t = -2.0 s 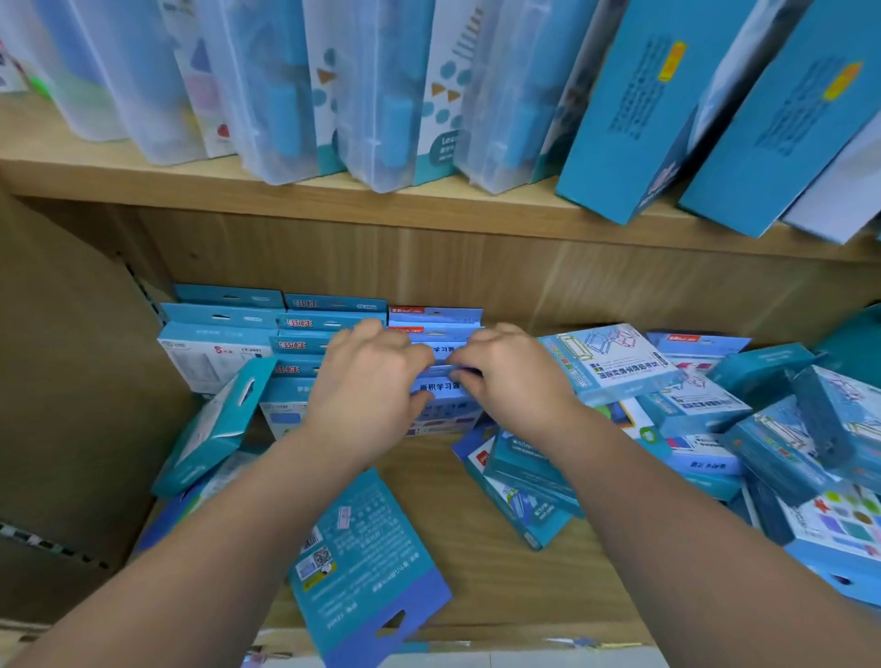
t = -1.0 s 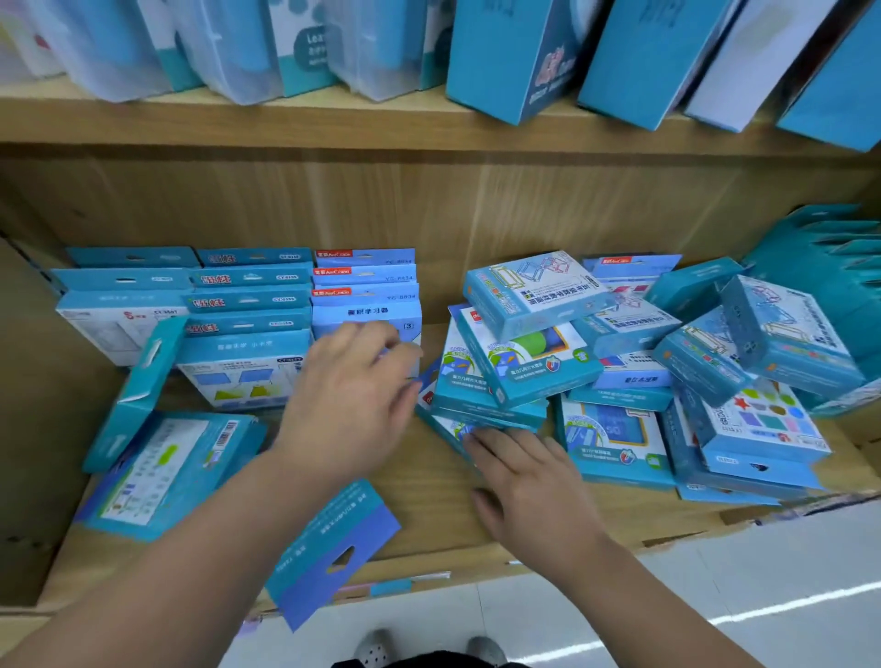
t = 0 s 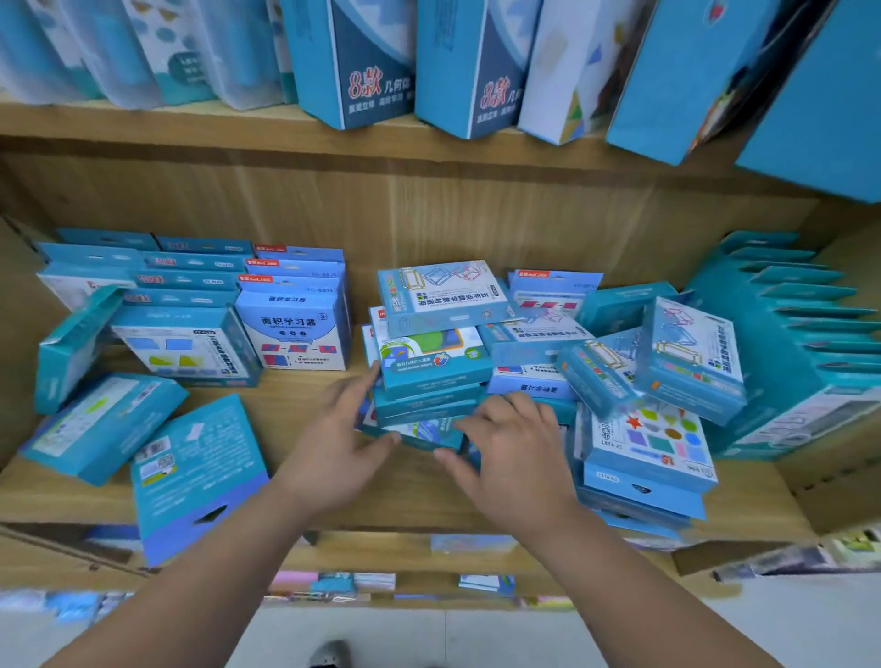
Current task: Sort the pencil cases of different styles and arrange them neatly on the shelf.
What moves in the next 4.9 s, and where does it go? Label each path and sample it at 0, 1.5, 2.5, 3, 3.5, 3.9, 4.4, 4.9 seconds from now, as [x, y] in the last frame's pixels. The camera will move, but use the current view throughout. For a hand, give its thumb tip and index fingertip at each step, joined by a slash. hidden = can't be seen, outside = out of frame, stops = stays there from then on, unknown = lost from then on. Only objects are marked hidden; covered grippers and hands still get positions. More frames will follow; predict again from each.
periwinkle area-learning kit box: [553, 292] [587, 244] [274, 344] [297, 348] [300, 346] [288, 342] stops
left hand: [400, 438]/[386, 363] [497, 296]/[497, 264] [249, 340]/[241, 296] [216, 352]/[209, 311] [216, 335]/[213, 327] [230, 328]/[225, 313] [465, 384]/[467, 352] [477, 417]/[491, 375]
right hand: [440, 451]/[464, 443] [658, 225]/[654, 225] [287, 295]/[283, 291] [313, 320]/[315, 318] [291, 346]/[308, 297] [289, 330]/[314, 285] [522, 395]/[541, 368] [556, 408]/[560, 374]

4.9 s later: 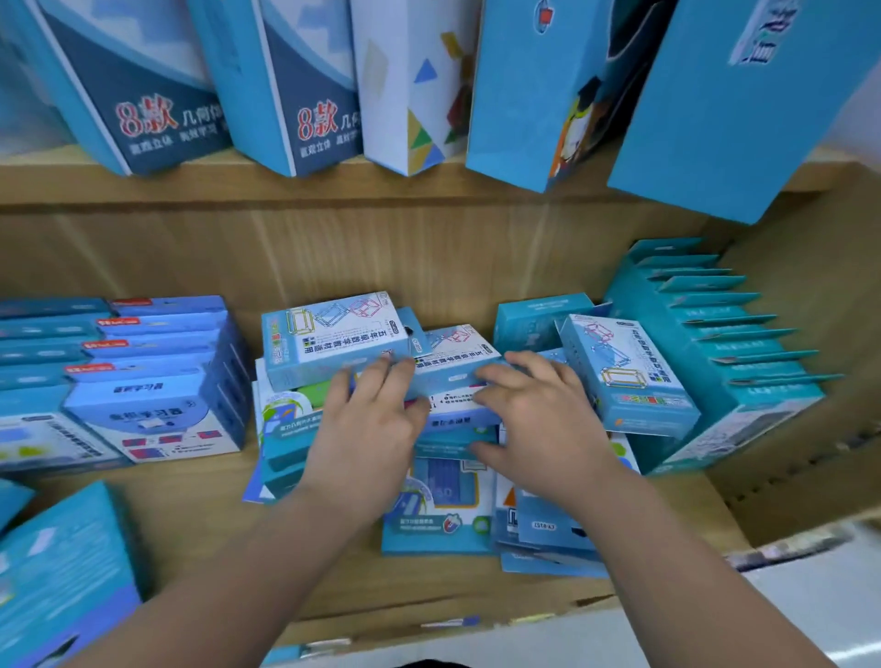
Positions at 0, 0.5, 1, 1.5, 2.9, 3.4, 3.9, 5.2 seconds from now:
periwinkle area-learning kit box: [457, 409] [453, 412] [449, 414] [463, 373] [54, 446] [91, 446] [85, 439] [88, 445]
teal Deli box with green circle window: [296, 410] [296, 410] [296, 410] [296, 410] [296, 410] [296, 410] [296, 410] [308, 395]
left hand: [391, 470]/[402, 421] [415, 456]/[407, 425] [411, 450]/[406, 411] [433, 387]/[424, 354] [108, 448]/[65, 393] [85, 451]/[54, 431] [78, 453]/[59, 382] [302, 402]/[286, 395]
right hand: [472, 452]/[477, 410] [462, 458]/[479, 408] [476, 451]/[482, 426] [481, 394]/[527, 321] [149, 450]/[136, 326] [180, 451]/[192, 392] [179, 440]/[195, 379] [337, 366]/[349, 316]

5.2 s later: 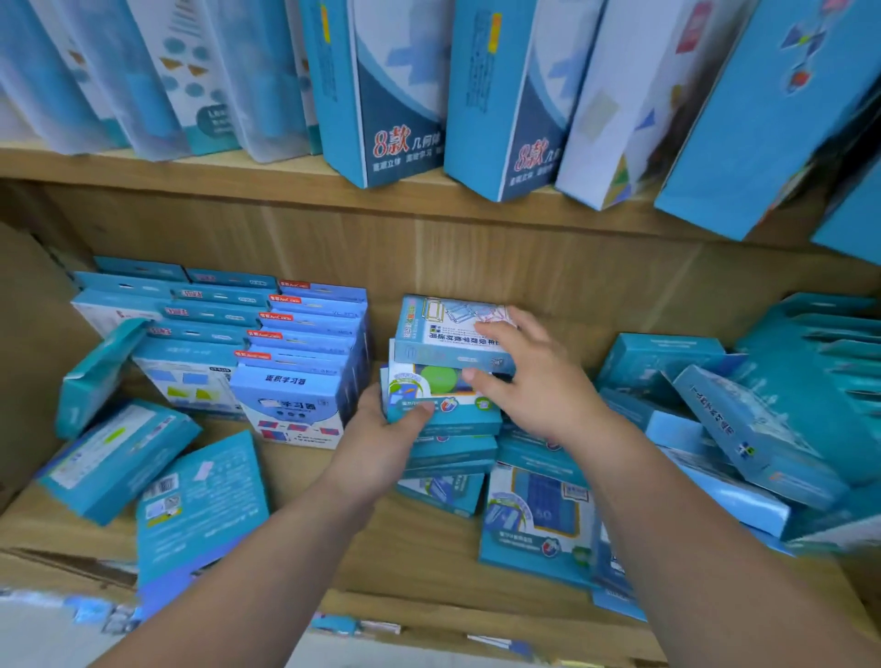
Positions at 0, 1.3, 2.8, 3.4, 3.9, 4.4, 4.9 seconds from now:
light blue box with geometric line drawings: [454, 332] [597, 355] [767, 399] stops
teal Deli box with green circle window: [440, 393] [459, 392] [361, 387] [307, 391] [433, 398] [462, 403] [440, 390]
teal Deli box with green circle window: [447, 445] [438, 457] [248, 366] [169, 368] [348, 355] [459, 366] [415, 355]
teal Deli box with blue rods window: [447, 464] [435, 476] [254, 305] hidden hidden [455, 339] [436, 313]
teal Deli box with blue rods window: [443, 489] [443, 489] [443, 489] [392, 514] [405, 529] stops
left hand: [430, 398]/[416, 388] [446, 419]/[401, 352] [355, 379]/[329, 321] [305, 377]/[283, 328] [431, 405]/[398, 315] [438, 430]/[420, 333] [416, 394]/[394, 311]
right hand: [464, 370]/[477, 325] [594, 392]/[619, 334] [437, 407]/[440, 402] [386, 572]/[401, 456] [475, 426]/[505, 332] [475, 409]/[494, 374] [449, 397]/[472, 363]

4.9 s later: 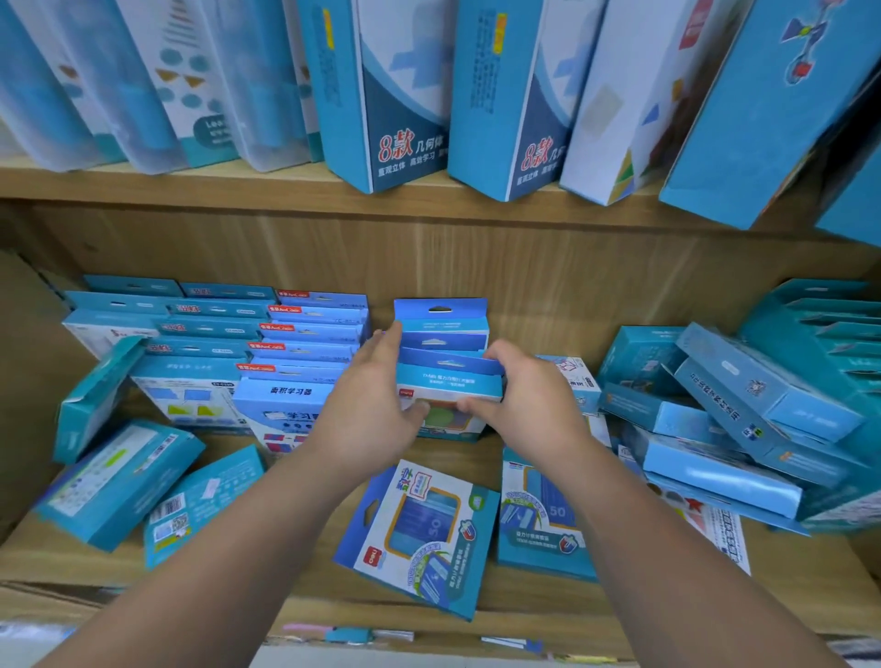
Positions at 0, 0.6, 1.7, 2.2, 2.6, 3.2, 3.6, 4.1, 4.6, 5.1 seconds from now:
light blue box with geometric line drawings: [571, 380] [571, 380] [571, 380] [571, 380] [571, 380] [571, 380] [571, 380] [571, 380] [571, 380] [517, 401]
teal Deli box with green circle window: [449, 393] [435, 432] [439, 401] [438, 401] [441, 387] [449, 358] stops
teal Deli box with green circle window: [442, 342] [442, 342] [437, 358] [439, 358] [446, 335] [450, 306] [453, 305] [427, 305] stops
teal Deli box with blue rods window: [440, 311] [440, 311] [439, 328] [444, 330] [535, 317] [558, 347] [554, 350] [444, 418] [408, 401] [427, 393]
teal Deli box with green circle window: [556, 443] [556, 443] [556, 443] [556, 443] [556, 443] [556, 443] [556, 443] [556, 443] [556, 443] [522, 453]
left hand: [424, 398]/[397, 316] [418, 456]/[415, 409] [424, 403]/[418, 344] [413, 408]/[412, 343] [442, 384]/[418, 328] [432, 368]/[431, 305] [448, 361]/[440, 295] [420, 439]/[411, 399] [406, 416]/[365, 403] [424, 408]/[388, 394]
right hand: [457, 399]/[478, 364] [439, 438]/[460, 393] [479, 324]/[476, 300] [484, 314]/[479, 320] [594, 293]/[591, 303] [619, 315]/[617, 328] [610, 311]/[607, 325] [504, 366]/[498, 374] [484, 456]/[509, 368] [506, 470]/[509, 380]

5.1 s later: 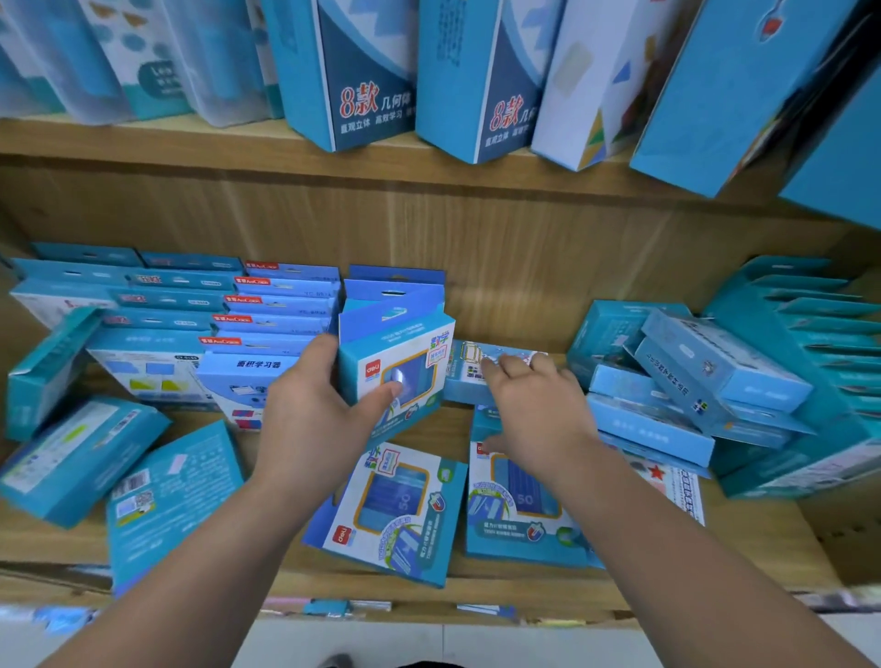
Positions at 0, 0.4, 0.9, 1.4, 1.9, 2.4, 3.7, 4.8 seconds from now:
light blue box with geometric line drawings: [489, 373] [487, 388] [489, 390] [465, 396] [364, 476] [378, 471] stops
teal Deli box with green circle window: [395, 296] [395, 296] [395, 296] [395, 296] [395, 296] hidden [405, 328] [379, 309]
teal Deli box with blue rods window: [398, 365] [384, 360] [366, 393] [310, 381] [244, 373] [368, 339] [483, 321] [481, 315]
teal Deli box with green circle window: [493, 424] [507, 432] [518, 433] [513, 449] [400, 528] [424, 515] stops
left hand: [395, 381]/[359, 366] [379, 373]/[344, 352] [368, 402]/[330, 387] [313, 388]/[272, 361] [238, 373]/[191, 359] [352, 344]/[324, 311] [389, 329]/[393, 320] [393, 533]/[365, 424]
right hand: [479, 443]/[484, 355] [498, 472]/[496, 371] [519, 457]/[480, 347] [507, 473]/[450, 336] [420, 546]/[343, 414] [443, 347]/[453, 303] [501, 311]/[534, 324] [422, 561]/[413, 396]

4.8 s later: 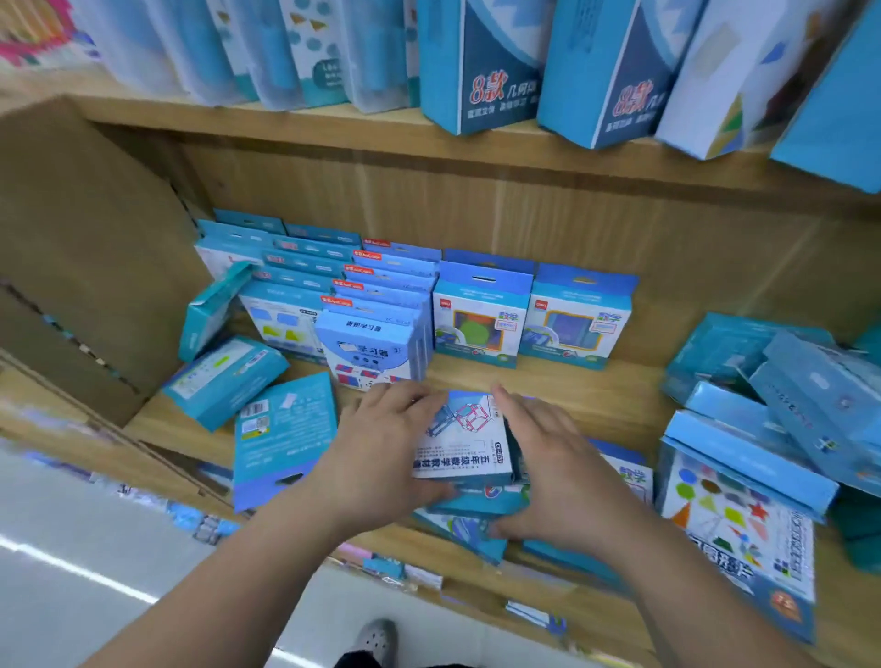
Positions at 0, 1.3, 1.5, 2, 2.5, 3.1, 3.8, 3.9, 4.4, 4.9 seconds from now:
light blue box with geometric line drawings: [454, 437] [403, 431] [396, 418] [394, 413] [438, 418] [461, 433] [435, 467] stops
teal Deli box with blue rods window: [613, 496] [613, 496] [613, 496] [613, 496] [613, 496] [572, 502] [555, 403] [555, 394] [603, 362] [572, 340]
teal Deli box with green circle window: [479, 496] [483, 409] [518, 389] [476, 340] [471, 325] stops
left hand: [457, 499]/[444, 396] [400, 472]/[390, 389] [387, 457]/[377, 376] [388, 448]/[378, 372] [429, 464]/[416, 373] [473, 483]/[451, 399] [552, 396]/[550, 380] [541, 388]/[543, 364] [513, 351]/[516, 312] [478, 358]/[475, 333]
right hand: [480, 533]/[493, 376] [490, 395]/[511, 382] [551, 380]/[552, 355] [507, 350]/[510, 338] [521, 327]/[520, 357] [561, 587]/[555, 424] [504, 474]/[565, 342] [519, 447]/[591, 328] [623, 355]/[661, 332] [592, 332]/[623, 299]

